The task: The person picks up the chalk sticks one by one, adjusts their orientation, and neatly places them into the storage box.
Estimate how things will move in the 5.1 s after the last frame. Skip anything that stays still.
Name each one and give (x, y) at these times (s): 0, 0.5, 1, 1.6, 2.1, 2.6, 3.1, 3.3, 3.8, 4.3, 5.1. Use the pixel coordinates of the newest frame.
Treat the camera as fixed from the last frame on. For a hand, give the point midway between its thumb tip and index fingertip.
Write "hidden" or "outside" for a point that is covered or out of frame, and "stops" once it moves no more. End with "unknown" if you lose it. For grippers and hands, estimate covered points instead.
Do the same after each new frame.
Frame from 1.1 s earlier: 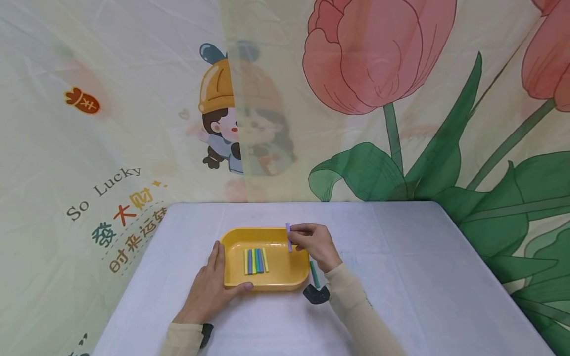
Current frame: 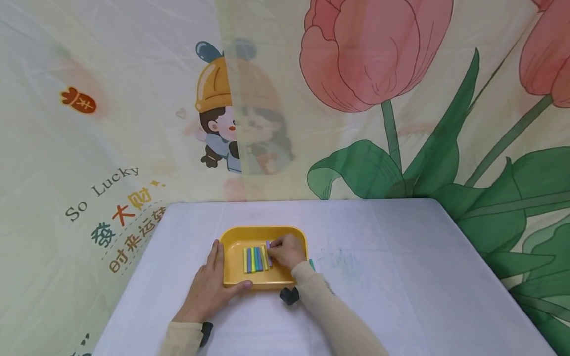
right hand: (266, 252) (263, 255) (263, 255) (265, 255) (273, 253) (291, 248) (310, 250) (312, 257) (312, 266) stops

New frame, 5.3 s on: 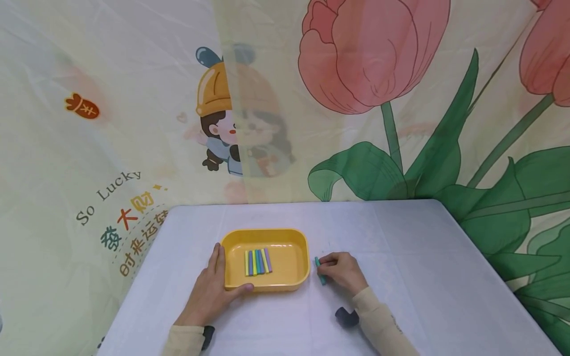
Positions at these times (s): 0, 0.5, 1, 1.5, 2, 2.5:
teal chalk stick: (320, 271) (323, 262) (317, 249) (297, 244) (278, 248) (272, 250)
right hand: (317, 269) (320, 259) (314, 245) (294, 240) (274, 245) (269, 248)

